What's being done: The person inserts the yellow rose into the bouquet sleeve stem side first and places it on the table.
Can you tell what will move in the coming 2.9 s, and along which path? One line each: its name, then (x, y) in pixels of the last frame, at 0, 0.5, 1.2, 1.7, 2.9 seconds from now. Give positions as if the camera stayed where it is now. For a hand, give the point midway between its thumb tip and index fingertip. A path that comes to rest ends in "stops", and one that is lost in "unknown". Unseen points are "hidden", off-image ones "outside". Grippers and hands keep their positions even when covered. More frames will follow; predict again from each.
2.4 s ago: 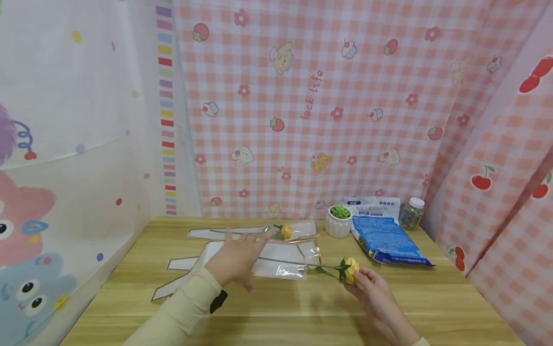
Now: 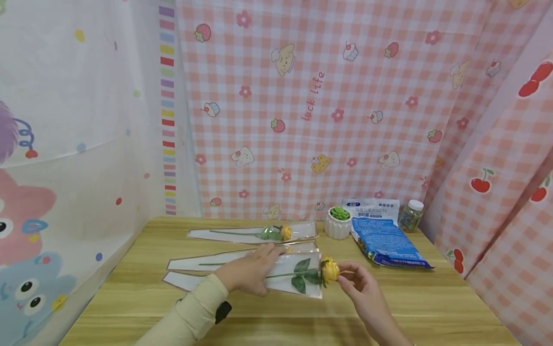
yellow rose: (308, 274) (301, 274) (289, 273) (284, 275) (284, 291)
clear bouquet sleeve: (268, 276) (269, 275) (265, 275) (263, 274) (260, 290)
left hand: (276, 266) (278, 266) (282, 267) (286, 267) (240, 282)
right hand: (334, 267) (327, 267) (317, 269) (312, 272) (321, 283)

